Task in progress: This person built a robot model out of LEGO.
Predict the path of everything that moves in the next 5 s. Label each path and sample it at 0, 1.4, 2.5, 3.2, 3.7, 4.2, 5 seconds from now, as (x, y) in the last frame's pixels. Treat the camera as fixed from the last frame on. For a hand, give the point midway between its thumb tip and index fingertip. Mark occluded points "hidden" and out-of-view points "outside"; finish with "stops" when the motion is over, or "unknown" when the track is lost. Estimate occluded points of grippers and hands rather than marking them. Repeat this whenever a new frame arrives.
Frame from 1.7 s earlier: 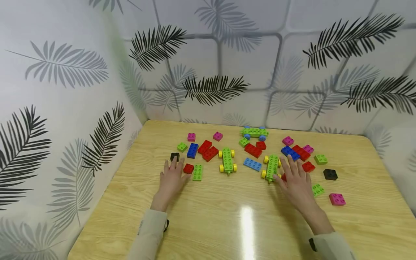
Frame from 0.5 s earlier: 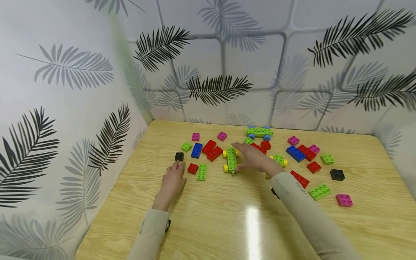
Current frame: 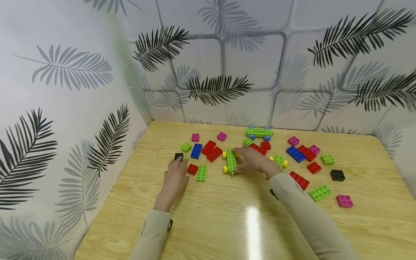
green car base with yellow wheels: (231, 161) (230, 177) (230, 185) stops
pink square brick: hidden (177, 169) (177, 169) (177, 169) (177, 169) (178, 166) (219, 173)
left hand: (191, 165) (199, 167) (202, 169) (189, 163) (184, 166) (183, 163) (222, 170)
right hand: (232, 157) (232, 172) (232, 180) stops

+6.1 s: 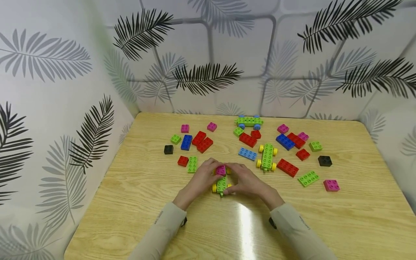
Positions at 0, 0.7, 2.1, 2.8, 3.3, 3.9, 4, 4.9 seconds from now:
flat green rectangular plate: (192, 164) (192, 164) (192, 164) (192, 164) (192, 164) (201, 161) (205, 162) (220, 170)
left hand: (224, 167) (224, 166) (224, 167) (198, 159) (197, 162) (204, 159) (208, 159) (222, 167)

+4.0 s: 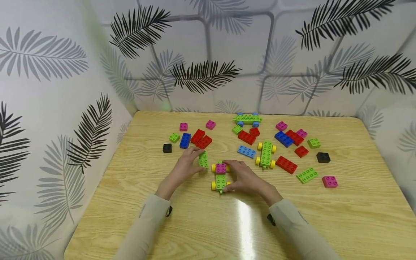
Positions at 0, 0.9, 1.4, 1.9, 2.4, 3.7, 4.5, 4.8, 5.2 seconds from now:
flat green rectangular plate: (203, 160) (219, 168) stops
red square brick: (183, 159) (183, 159) (183, 159) (183, 159) (183, 159) (183, 159) (184, 159) (184, 159) (197, 157)
left hand: (207, 157) (221, 165) (222, 164) (223, 165) (223, 165) (213, 155) (188, 156) (188, 158) (201, 155)

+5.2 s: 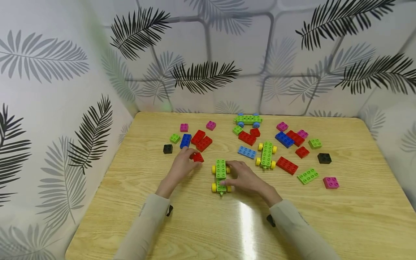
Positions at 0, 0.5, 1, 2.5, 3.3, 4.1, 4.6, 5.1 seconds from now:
red square brick: (198, 157) (211, 156) (218, 160) (221, 162) (221, 163) (221, 163) (221, 163) (217, 155)
left hand: (202, 156) (215, 154) (221, 158) (223, 160) (223, 161) (222, 162) (223, 160) (220, 153)

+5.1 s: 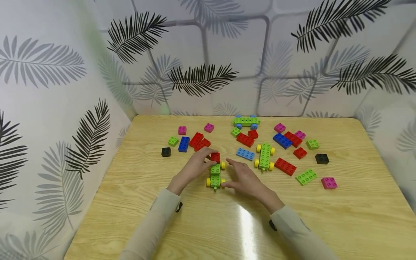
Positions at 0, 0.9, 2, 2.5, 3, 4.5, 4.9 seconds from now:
green car base with yellow wheels: (216, 176) (210, 161) stops
flat green rectangular plate: (215, 166) (210, 152) stops
red square brick: (215, 157) (209, 144) stops
green car base with yellow wheels: (265, 156) (265, 156) (265, 156) (264, 160) (263, 168) (256, 180) (257, 180)
left hand: (218, 155) (213, 142) (227, 156) (237, 159) (249, 163) (254, 175) (254, 175)
right hand: (224, 168) (260, 151) (263, 153) (262, 157) (262, 163) (259, 173) (282, 167)

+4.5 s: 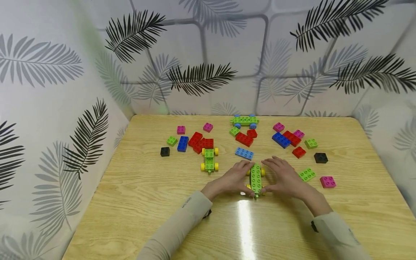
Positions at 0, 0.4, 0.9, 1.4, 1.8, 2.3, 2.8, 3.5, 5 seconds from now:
pink square brick: (328, 182) (328, 182) (328, 182) (328, 182) (328, 182) (325, 179) (324, 178) (302, 165) (256, 172)
right hand: (258, 172) (281, 166) (306, 158) (313, 163) (312, 167) (313, 176) (313, 175) (295, 165) (253, 170)

